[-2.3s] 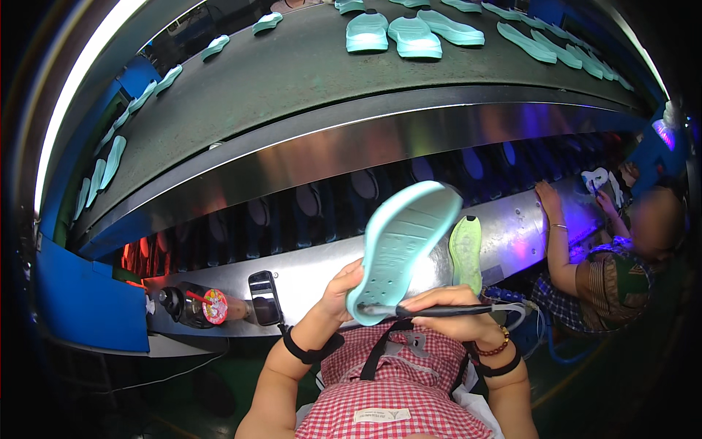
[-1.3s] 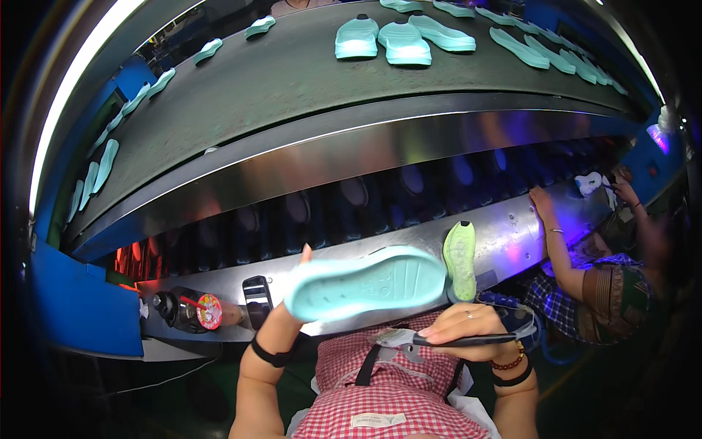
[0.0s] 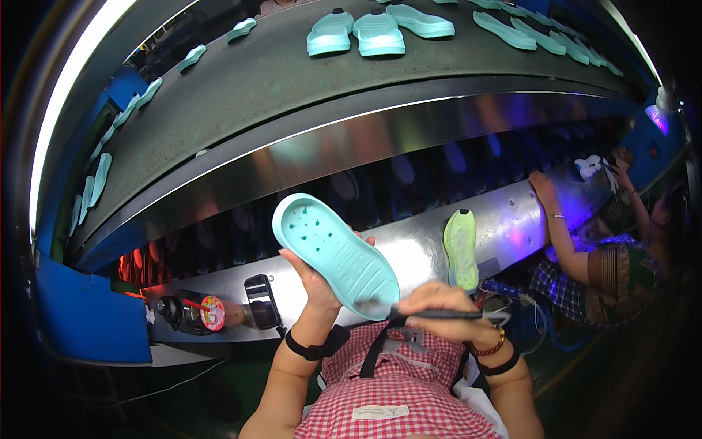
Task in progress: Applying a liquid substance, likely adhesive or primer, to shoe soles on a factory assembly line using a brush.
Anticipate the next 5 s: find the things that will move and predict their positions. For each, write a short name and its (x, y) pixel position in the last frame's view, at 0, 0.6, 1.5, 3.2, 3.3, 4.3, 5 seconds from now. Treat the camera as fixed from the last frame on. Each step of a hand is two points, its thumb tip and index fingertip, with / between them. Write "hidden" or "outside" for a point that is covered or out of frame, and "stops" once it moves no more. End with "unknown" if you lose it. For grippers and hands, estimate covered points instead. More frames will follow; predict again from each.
black-handled glue brush: (428, 314) (419, 300) (428, 340) (457, 261) (450, 254) (436, 269) (466, 272)
turquoise shoe sole: (338, 257) (356, 235) (391, 230) (394, 272) (393, 275) (101, 183) (101, 183)
turquoise shoe sole: (330, 34) (330, 34) (330, 34) (330, 34) (330, 34) (330, 34) (277, 96)
left hand: (273, 252)/(337, 223) (316, 262)/(361, 234) (344, 238)/(385, 233) (367, 278)/(389, 270) (368, 276)/(388, 269) (303, 97)/(270, 70) (272, 128)/(260, 126)
right hand: (413, 327)/(406, 314) (409, 310)/(404, 296) (414, 343)/(405, 332) (441, 254)/(441, 244) (435, 256)/(435, 246) (437, 272)/(433, 264) (463, 274)/(460, 263)

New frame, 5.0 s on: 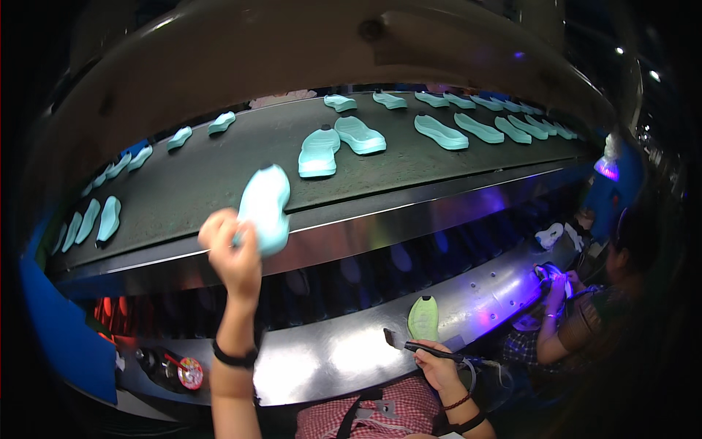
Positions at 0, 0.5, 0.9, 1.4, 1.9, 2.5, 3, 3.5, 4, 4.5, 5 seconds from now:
black-handled glue brush: (423, 349) (411, 343) (374, 335) (366, 354) (354, 362) (365, 396) (360, 392) (359, 374) (378, 391) (390, 388) (370, 378)
turquoise shoe sole: (264, 211) (325, 350) (350, 363) (324, 350) (331, 361) (290, 345) (276, 341) (313, 326) (353, 359) (334, 368) (319, 359)
left hand: (256, 226)/(247, 223) (291, 347)/(337, 343) (312, 351)/(355, 346) (284, 332)/(315, 323) (291, 347)/(332, 341) (250, 343)/(298, 324) (231, 344)/(284, 317) (270, 350)/(309, 332) (324, 358)/(348, 362) (295, 357)/(324, 364) (282, 338)/(333, 333)
right hand: (420, 351)/(418, 342) (408, 348)/(406, 337) (365, 339)/(364, 332) (348, 369)/(344, 359) (345, 368)/(341, 360) (347, 397)/(338, 389) (355, 395)/(345, 384) (359, 380)/(351, 371) (372, 406)/(358, 401) (383, 402)/(369, 397) (366, 387)/(361, 375)

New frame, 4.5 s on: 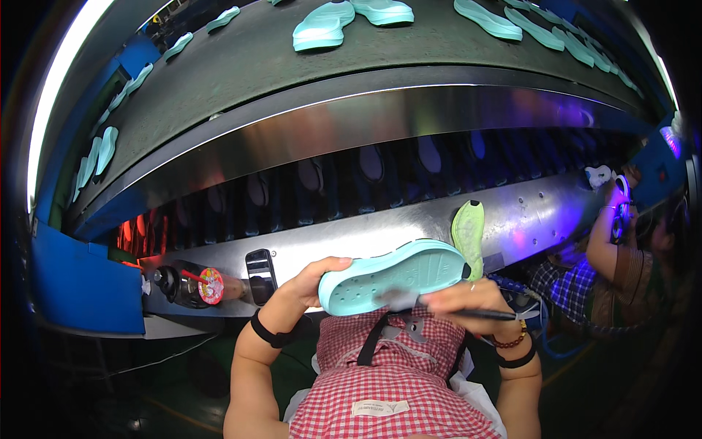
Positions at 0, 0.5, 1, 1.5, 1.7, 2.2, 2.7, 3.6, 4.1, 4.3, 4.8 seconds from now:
black-handled glue brush: (450, 308) (427, 292) (428, 316) (419, 330) (422, 308) (418, 307) (423, 300) (446, 321) (430, 276) (435, 258) (471, 257)
turquoise shoe sole: (393, 278) (368, 263) (358, 261) (343, 249) (341, 241) (359, 221) (377, 214) (396, 279) (407, 259) (388, 256) (212, 172)
left hand: (344, 260)/(374, 269) (326, 235)/(385, 232) (312, 239)/(369, 228) (288, 238)/(353, 215) (283, 233)/(349, 209) (323, 249)/(366, 226) (332, 237)/(370, 218) (378, 266)/(394, 268) (374, 253)/(396, 254) (368, 257)/(391, 259) (166, 212)/(200, 177)
right hand: (438, 324)/(427, 317) (421, 302)/(418, 287) (411, 321)/(404, 310) (408, 331)/(400, 318) (415, 316)/(408, 302) (407, 314)/(401, 302) (410, 320)/(404, 306) (443, 316)/(423, 313) (425, 288)/(417, 275) (437, 259)/(434, 249) (488, 265)/(482, 252)

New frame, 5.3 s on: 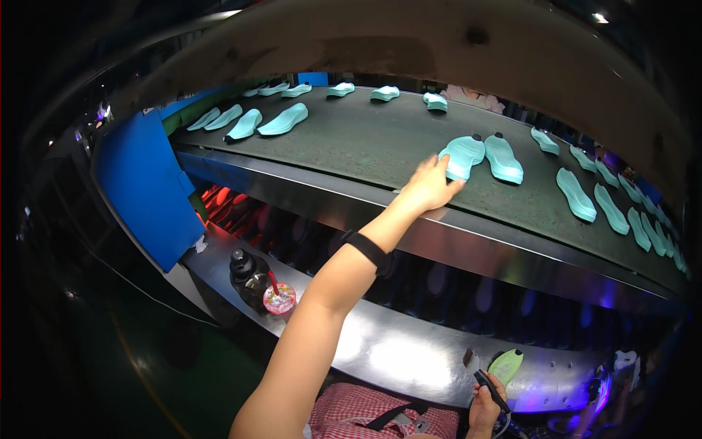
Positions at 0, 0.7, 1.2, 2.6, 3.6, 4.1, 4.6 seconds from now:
black-handled glue brush: (486, 383) (490, 381) (466, 354) (458, 382) (468, 386) (465, 390) (471, 386)
turquoise shoe sole: (462, 156) (404, 330) (447, 368) (448, 372) (453, 352) (447, 330) (450, 331)
left hand: (456, 180)/(438, 150) (367, 314)/(409, 322) (420, 340)/(452, 353) (419, 344)/(445, 356) (415, 324)/(458, 339) (390, 309)/(444, 315) (387, 307)/(441, 314)
right hand: (486, 386)/(491, 375) (489, 383)/(493, 373) (456, 356)/(461, 347) (451, 384)/(453, 374) (458, 392)/(460, 380) stops

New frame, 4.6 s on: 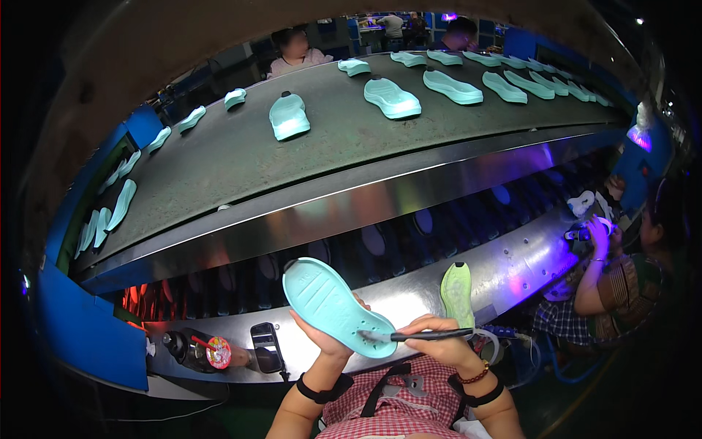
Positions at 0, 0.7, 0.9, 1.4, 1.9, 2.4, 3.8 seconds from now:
black-handled glue brush: (417, 336) (417, 360) (411, 354) (417, 352) (430, 367) (443, 357) (401, 346)
turquoise shoe sole: (338, 307) (332, 314) (333, 309) (372, 290) (409, 318) (389, 334) (355, 341)
left hand: (288, 311)/(339, 288) (283, 319)/(337, 293) (283, 314)/(339, 289) (336, 314)/(374, 299) (368, 317)/(393, 321) (347, 323)/(374, 329) (331, 316)/(356, 308)
right hand: (407, 352)/(401, 339) (405, 364)/(397, 352) (406, 363)/(400, 351) (411, 356)/(403, 345) (423, 375)/(410, 368) (438, 364)/(426, 355) (391, 355)/(385, 343)

